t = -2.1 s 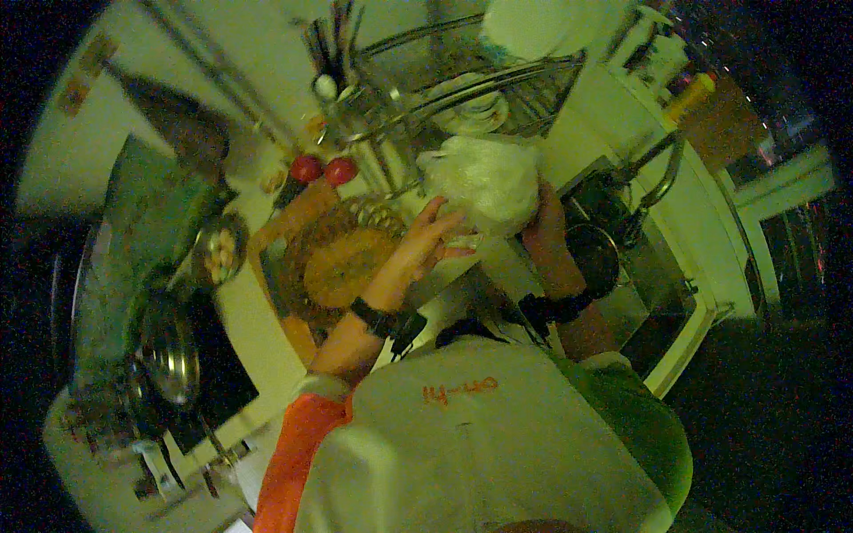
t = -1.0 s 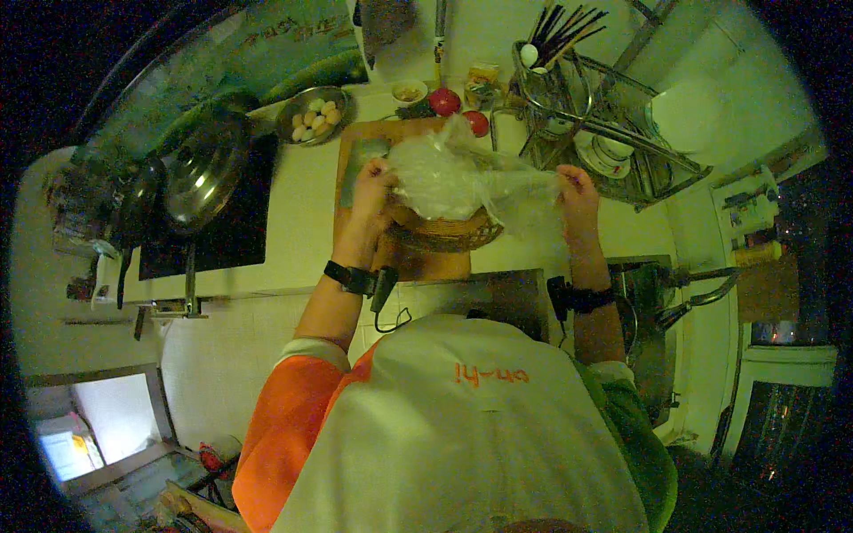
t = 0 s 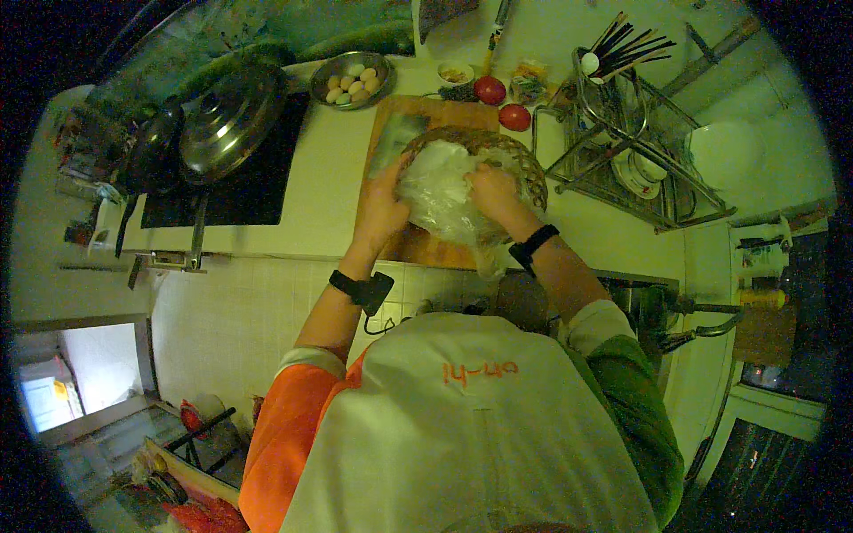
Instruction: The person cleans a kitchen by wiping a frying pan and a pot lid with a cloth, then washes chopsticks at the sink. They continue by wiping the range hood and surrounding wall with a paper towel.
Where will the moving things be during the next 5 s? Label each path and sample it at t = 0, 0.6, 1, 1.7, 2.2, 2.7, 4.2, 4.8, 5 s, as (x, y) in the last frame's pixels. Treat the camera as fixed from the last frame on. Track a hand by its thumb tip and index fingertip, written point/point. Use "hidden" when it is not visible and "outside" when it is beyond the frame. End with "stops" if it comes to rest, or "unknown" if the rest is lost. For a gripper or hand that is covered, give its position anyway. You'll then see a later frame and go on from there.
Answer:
translucent plastic bag: (444, 197) (486, 187) (481, 180) stops
white paper towel: (457, 171) (537, 162) (514, 158) (352, 168) (305, 217) (203, 271) (103, 272) hidden hidden
left hand: (405, 193)/(410, 158) (454, 162)/(458, 129) (502, 152)/(511, 134) (308, 175)/(332, 149) (259, 226)/(283, 194) (158, 278)/(185, 260) (96, 270)/(98, 261) (44, 208)/(50, 192) unknown
right hand: (473, 190)/(474, 183) (560, 157)/(553, 165) (559, 144)/(546, 150) (643, 142)/(619, 125) (512, 130)/(518, 130) (186, 255)/(191, 241) (127, 250)/(133, 250) unknown

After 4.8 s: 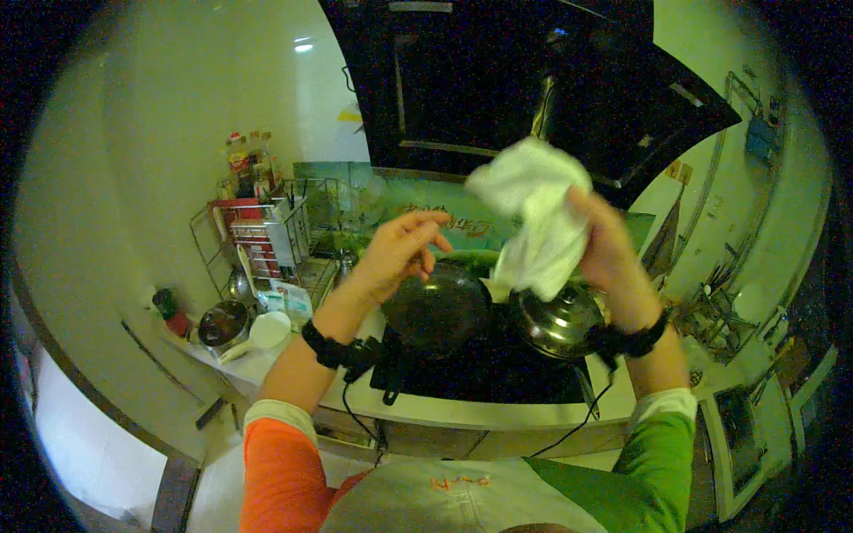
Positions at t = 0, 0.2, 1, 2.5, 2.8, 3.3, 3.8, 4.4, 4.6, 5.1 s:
white paper towel: (538, 213) (628, 90) (443, 10) (668, 76) (724, 107) (637, 54) (425, 34) (471, 8) (478, 14) (493, 25)
left hand: (432, 226)/(441, 223) (384, 172)/(391, 168) (373, 73)/(372, 78) (622, 44)/(631, 22) (617, 46)/(630, 26) (523, 25)/(528, 4) (415, 24)/(415, 21) (447, 4)/outside (360, 6)/(367, 4) (473, 40)/(492, 20)
right hand: (577, 189)/(546, 183) (639, 61)/(636, 58) outside (678, 58)/(680, 56) (722, 99)/(728, 98) (635, 53)/(647, 52) (428, 33)/(424, 18) outside outside outside

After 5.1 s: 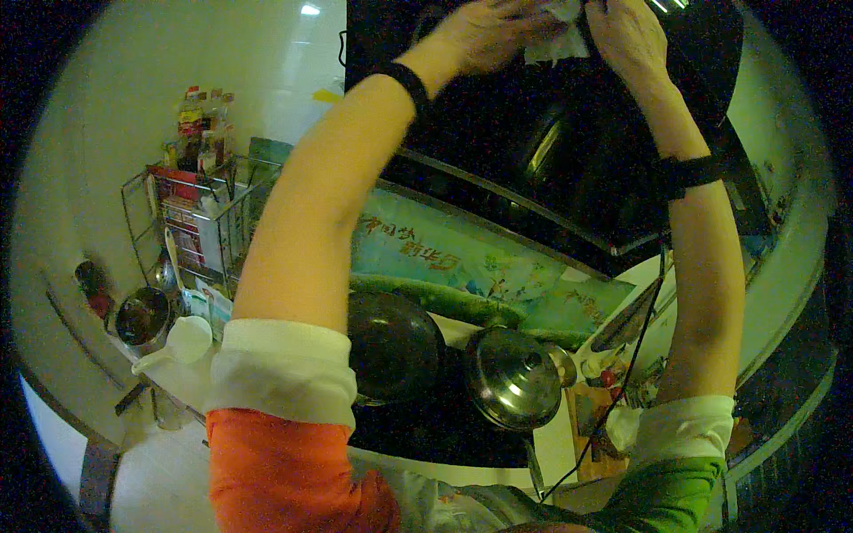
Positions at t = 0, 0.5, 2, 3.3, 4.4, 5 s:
white paper towel: (554, 32) (526, 13) (401, 92) (644, 161) (644, 146) (489, 120)
left hand: (518, 42)/(556, 25) (495, 35)/outside (360, 84)/(390, 76) (517, 99)/(505, 72) (547, 125)/(584, 97) (415, 144)/(408, 103)
right hand: (608, 1)/outside outside (537, 33)/outside (653, 158)/(655, 149) (624, 149)/(630, 128) (489, 158)/(486, 131)

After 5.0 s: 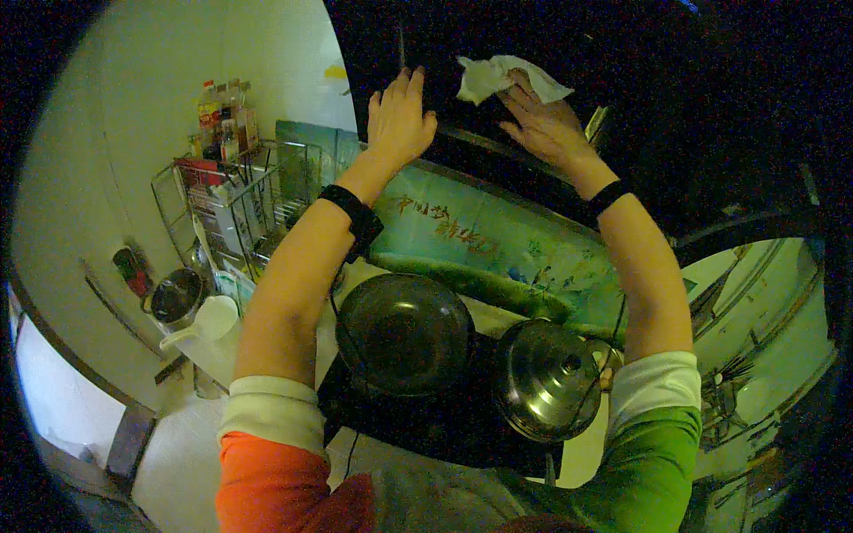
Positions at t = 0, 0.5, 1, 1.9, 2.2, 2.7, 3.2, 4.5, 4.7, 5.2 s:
white paper towel: (507, 77) (462, 35) (531, 122) (547, 152) (579, 125) (581, 174) (621, 195) (642, 209) (593, 215) (541, 183)
left hand: (428, 108)/(414, 67) (381, 168)/(368, 134) (375, 173)/(367, 132) (486, 130)/(479, 100) (477, 142)/(472, 113) (468, 163)/(460, 134) (489, 166)/(485, 138) (446, 162)/(445, 172) (429, 177)/(429, 185) (407, 185)/(408, 188)
right hand: (512, 119)/(505, 90) (480, 67)/(470, 44) (553, 141)/(535, 124) (553, 161)/(541, 149) (587, 131)/(581, 117) (583, 165)/(573, 152) (628, 190)/(624, 181) (638, 206)/(642, 200) (595, 214)/(599, 198) (529, 176)/(527, 157)

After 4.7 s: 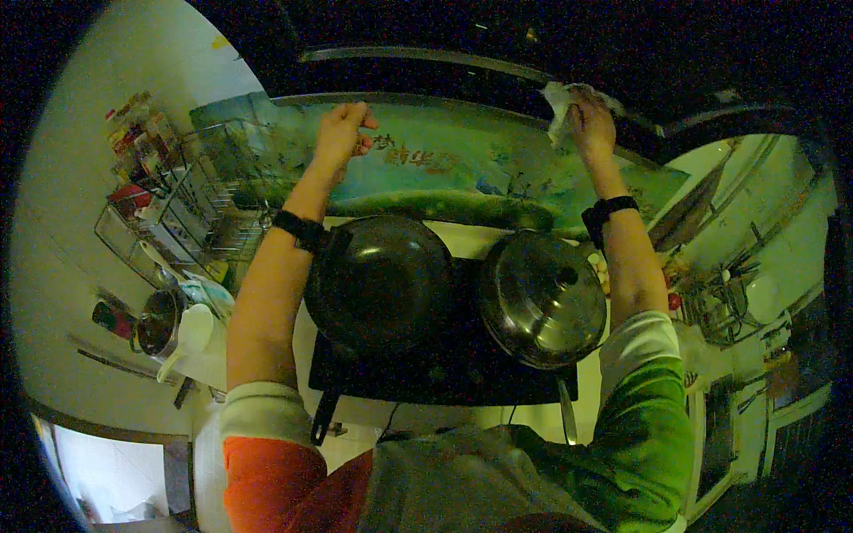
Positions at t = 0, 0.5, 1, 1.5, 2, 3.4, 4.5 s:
white paper towel: (570, 108) (500, 80) (341, 67) (465, 81) (328, 69) (487, 87) (648, 141)
left hand: (362, 104)/(367, 113) (342, 121)/(346, 124) (327, 103)/(327, 106) (314, 105)/(316, 109) (298, 112)/(303, 115) (396, 106)/(396, 109) (495, 125)/(506, 82)
right hand: (573, 107)/(574, 88) (484, 75)/(476, 54) (342, 75)/(321, 57) (467, 80)/(449, 60) (317, 71)/(296, 58) (494, 91)/(478, 72) (649, 148)/(650, 132)

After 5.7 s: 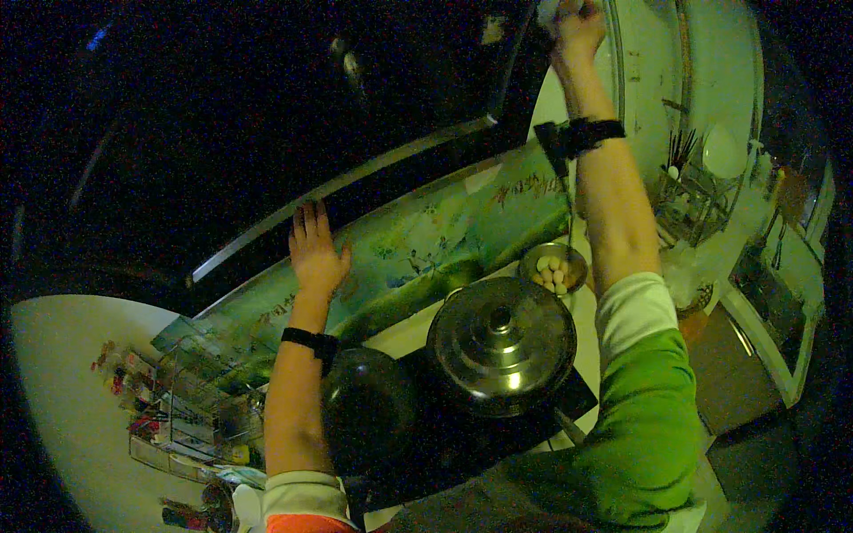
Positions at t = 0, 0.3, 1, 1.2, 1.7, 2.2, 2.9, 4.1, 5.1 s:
white paper towel: (556, 13) (561, 22) outside outside (98, 192) (170, 268) (78, 206) (128, 244) (230, 235)
left hand: (343, 245)/(318, 205) (343, 240)/(319, 199) (343, 241)/(323, 201) (347, 240)/(328, 202) (222, 229)/(202, 215) (130, 277)/(143, 247) (104, 217)/(82, 201) (133, 191)/(123, 177) (231, 229)/(232, 228)
right hand: (567, 6)/(569, 4) (553, 12)/(566, 10) outside outside (108, 189)/(116, 186) (121, 248)/(126, 241) (146, 155)/(116, 127) (90, 215)/(74, 164) (71, 219)/(64, 172)

